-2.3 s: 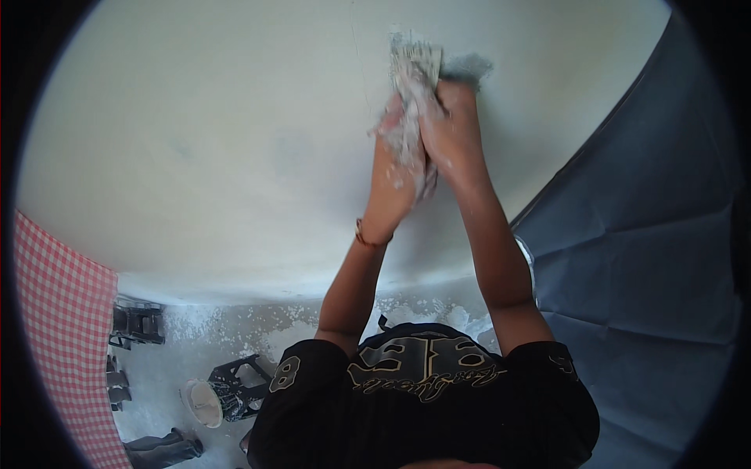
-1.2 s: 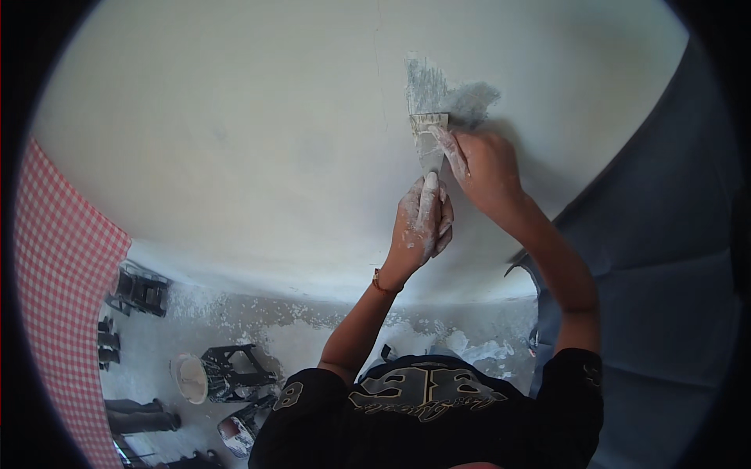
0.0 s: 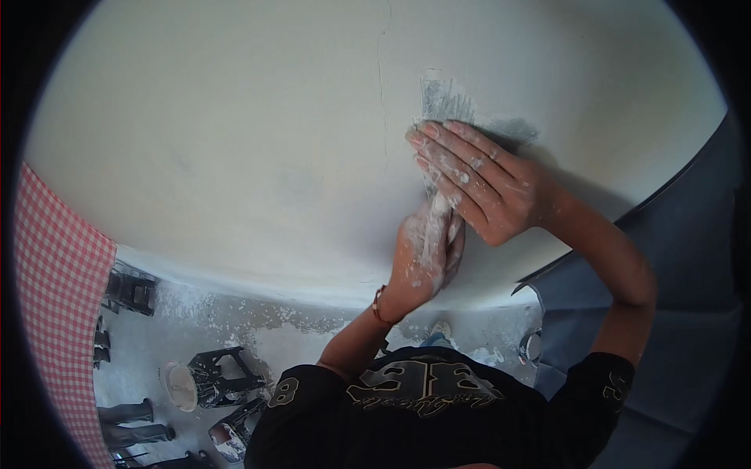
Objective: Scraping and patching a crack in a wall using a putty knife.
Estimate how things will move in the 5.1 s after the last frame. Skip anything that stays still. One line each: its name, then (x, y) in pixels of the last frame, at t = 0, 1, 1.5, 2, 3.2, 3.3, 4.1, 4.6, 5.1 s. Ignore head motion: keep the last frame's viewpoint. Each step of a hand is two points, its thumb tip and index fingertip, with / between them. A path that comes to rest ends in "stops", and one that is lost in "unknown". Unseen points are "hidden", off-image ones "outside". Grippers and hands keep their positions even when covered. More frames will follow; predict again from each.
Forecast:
putty knife: (441, 182) (441, 157) (440, 172) (442, 156) (437, 155) (437, 172) (430, 150) (446, 192) (447, 201)
left hand: (456, 229)/(453, 220) (450, 186)/(457, 208) (451, 186)/(455, 212) (455, 183)/(457, 206) (456, 191)/(457, 197) (455, 198)/(454, 208) (450, 188)/(445, 196) (456, 232)/(454, 220) (451, 236)/(455, 211)
right hand: (450, 180)/(431, 154) (450, 164)/(437, 136) (447, 170)/(434, 145) (447, 158)/(436, 135) (445, 154)/(436, 136) (443, 167)/(435, 149) (433, 153)/(427, 136) (452, 200)/(440, 178) (455, 202)/(438, 182)

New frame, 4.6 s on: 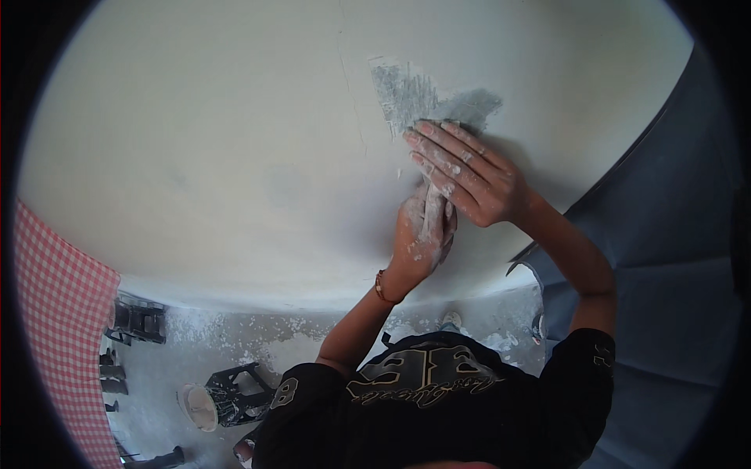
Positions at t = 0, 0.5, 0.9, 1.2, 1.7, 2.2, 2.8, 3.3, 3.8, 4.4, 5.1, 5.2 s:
putty knife: (435, 174) (438, 183) (443, 163) (451, 161) (456, 137) (455, 162) (458, 147) (456, 129) (464, 133) (464, 123) (461, 128) (459, 109)
left hand: (452, 215)/(449, 203) (447, 220)/(448, 194) (451, 215)/(454, 185) (455, 209)/(462, 177) (467, 197)/(466, 182) (464, 193)/(464, 208) (469, 219)/(466, 177) (470, 208)/(470, 155) (487, 195)/(479, 141) (479, 198)/(471, 143) (476, 193)/(472, 136) (475, 188)/(472, 132)
right hand: (442, 180)/(426, 158) (445, 182)/(425, 164) (445, 163)/(428, 142) (451, 161)/(436, 142) (459, 148)/(443, 130) (475, 174)/(466, 153) (471, 150)/(468, 129) (471, 140)/(469, 116) (480, 141)/(478, 123) (478, 124)/(477, 109) (477, 132)/(477, 112) (477, 125)/(475, 105)

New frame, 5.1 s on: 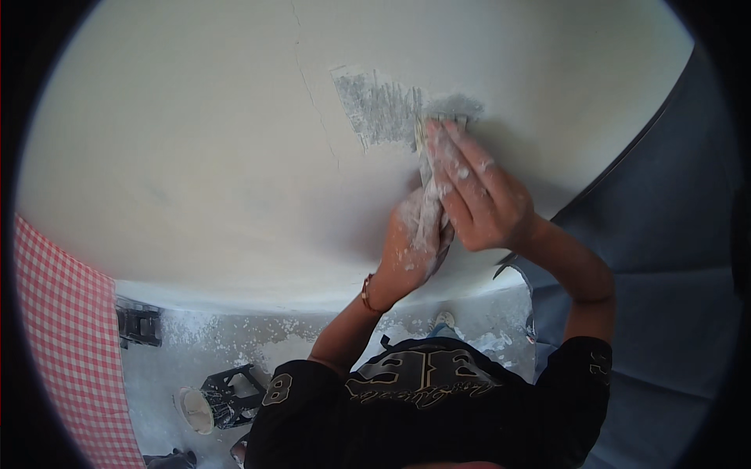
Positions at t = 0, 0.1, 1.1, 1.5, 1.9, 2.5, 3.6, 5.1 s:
putty knife: (435, 168) (433, 150) (449, 172) (452, 166) (439, 159) (429, 160) (435, 201) (420, 177)
left hand: (450, 226)/(447, 172) (449, 222)/(447, 168) (452, 228)/(455, 181) (450, 226)/(455, 184) (447, 231)/(455, 195) (441, 226)/(442, 188) (438, 235)/(442, 209) (433, 210)/(429, 213)
right hand: (449, 177)/(449, 157) (448, 171)/(447, 151) (462, 180)/(460, 164) (467, 179)/(459, 161) (454, 181)/(450, 162) (440, 182)/(439, 166) (445, 207)/(443, 192) (431, 188)/(431, 182)

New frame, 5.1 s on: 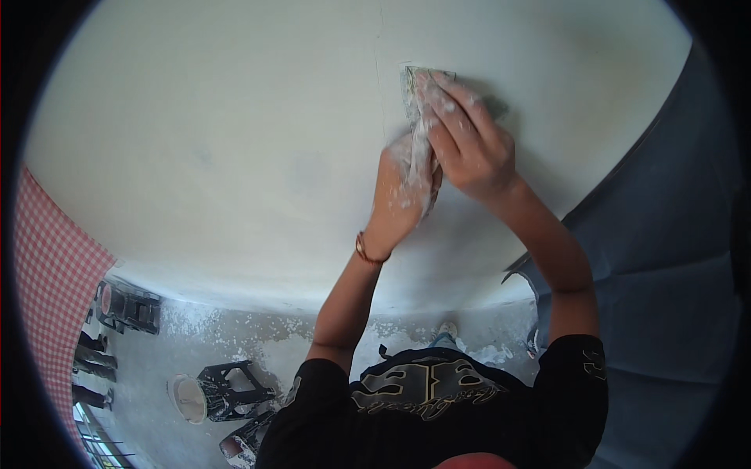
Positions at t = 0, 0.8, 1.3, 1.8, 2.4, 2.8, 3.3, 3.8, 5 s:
putty knife: (424, 117) (429, 190) (433, 180) (417, 184) (412, 188) (409, 181) (413, 178) (411, 185) (407, 181)
left hand: (440, 158)/(435, 164) (421, 205)/(428, 241) (445, 220)/(440, 211) (431, 221)/(425, 213) (422, 220)/(421, 229) (424, 223)/(418, 209) (424, 219)/(421, 194) (424, 216)/(417, 205) (412, 209)/(417, 196)
right hand: (436, 126)/(435, 119) (431, 209)/(414, 204) (431, 175)/(412, 198) (416, 178)/(400, 199) (405, 173)/(396, 194) (402, 166)/(393, 189) (404, 160)/(395, 182) (402, 172)/(395, 193) (397, 165)/(391, 187)

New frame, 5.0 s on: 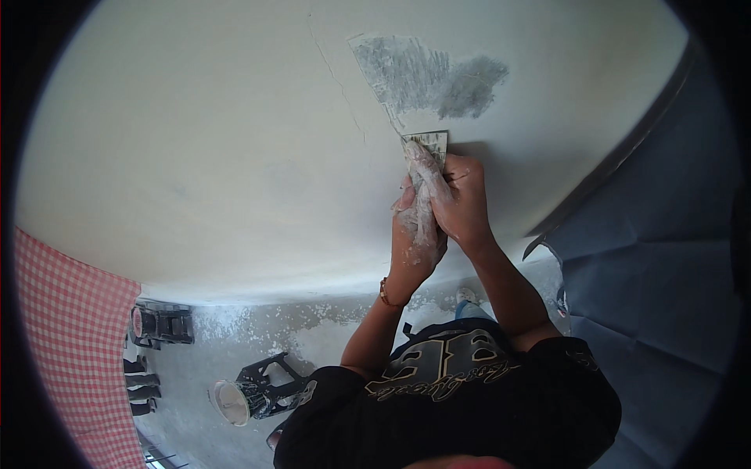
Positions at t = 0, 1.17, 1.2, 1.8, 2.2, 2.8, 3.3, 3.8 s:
putty knife: (425, 169) (422, 164) (423, 162) (419, 157) (418, 163) (418, 158) (413, 143) (414, 142)
left hand: (434, 198)/(437, 182) (442, 196)/(421, 173) (443, 196)/(422, 173) (447, 198)/(428, 172) (441, 196)/(424, 176) (448, 197)/(423, 170) (442, 201)/(428, 165) (441, 186)/(416, 146)
right hand: (411, 154)/(407, 178) (411, 142)/(404, 172) (413, 142)/(405, 172) (408, 139)/(404, 168) (409, 143)/(404, 175) (408, 141)/(403, 169) (399, 127)/(395, 159) (395, 117)/(395, 144)

